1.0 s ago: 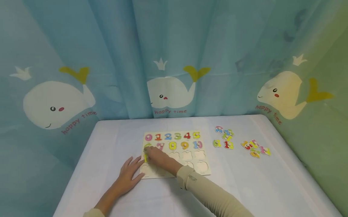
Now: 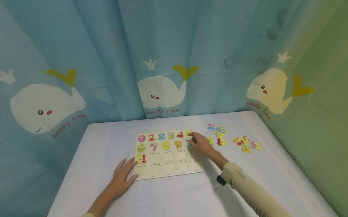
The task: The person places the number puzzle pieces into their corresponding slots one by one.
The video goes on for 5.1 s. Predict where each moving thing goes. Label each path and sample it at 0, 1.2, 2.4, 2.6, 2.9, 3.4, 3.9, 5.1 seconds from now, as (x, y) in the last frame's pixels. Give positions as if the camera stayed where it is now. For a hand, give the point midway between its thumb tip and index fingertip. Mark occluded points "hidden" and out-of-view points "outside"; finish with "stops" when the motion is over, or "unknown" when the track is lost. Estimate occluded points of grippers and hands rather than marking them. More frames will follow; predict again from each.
green and blue number 12 piece: (221, 130) (221, 130) (223, 129) (222, 129) (211, 129) (184, 143) (161, 151) hidden
right hand: (188, 139) (224, 132) (224, 129) (222, 128) (210, 129) (183, 140) (160, 153) (150, 154)

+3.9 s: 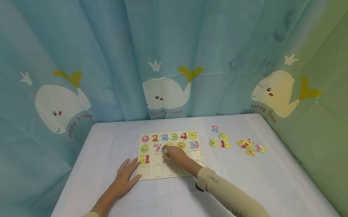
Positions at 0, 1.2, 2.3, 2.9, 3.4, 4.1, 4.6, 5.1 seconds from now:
green and blue number 12 piece: (165, 152) hidden (158, 158) stops
yellow and green number 13 piece: (223, 136) (223, 136) (223, 136) (223, 136) (223, 136) (204, 141) (178, 154) (170, 157)
right hand: (163, 153) (153, 155) (198, 142) (222, 136) (224, 137) (204, 142) (180, 154) (172, 158)

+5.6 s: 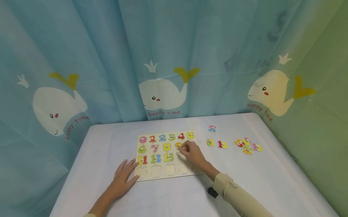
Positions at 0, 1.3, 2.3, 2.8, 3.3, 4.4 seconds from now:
pink and yellow number 14 piece: (257, 147) (257, 147) (257, 147) (251, 144) (224, 145) (180, 156)
right hand: (181, 149) (228, 142) (260, 145) (254, 143) (225, 142) (179, 154)

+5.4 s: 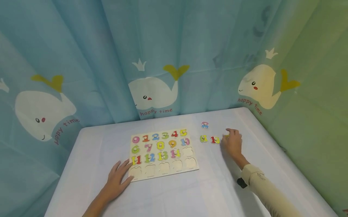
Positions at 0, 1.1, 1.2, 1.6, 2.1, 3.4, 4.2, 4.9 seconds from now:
orange and red number 15 piece: (225, 137) (206, 142) (200, 148) (188, 152) stops
right hand: (225, 134) (207, 141) (200, 146) (188, 150) (186, 150) (230, 133) (218, 135) (239, 132)

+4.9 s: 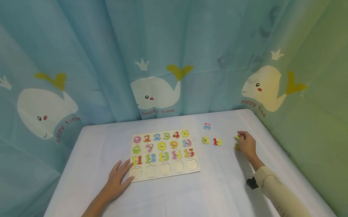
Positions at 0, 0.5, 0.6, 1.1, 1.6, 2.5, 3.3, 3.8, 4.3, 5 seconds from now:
green and orange number 16 piece: (237, 147) (237, 147) (237, 147) (236, 146) (231, 146) (172, 161) (133, 172) (133, 172) (134, 171) (137, 172)
right hand: (241, 135) (243, 139) (240, 140) (237, 145) (232, 145) (172, 159) (135, 170) (135, 171) (134, 171) (175, 155)

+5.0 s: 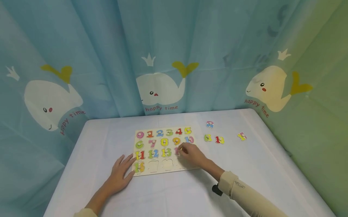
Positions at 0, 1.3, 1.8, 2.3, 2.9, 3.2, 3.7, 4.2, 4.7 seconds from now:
yellow and pink number 17 piece: (242, 137) (242, 137) (242, 137) (242, 137) (209, 137) (186, 151) (161, 165) (152, 165) (153, 166)
right hand: (178, 152) (216, 136) (243, 136) (244, 134) (211, 134) (188, 148) (161, 163) (152, 164) (156, 163)

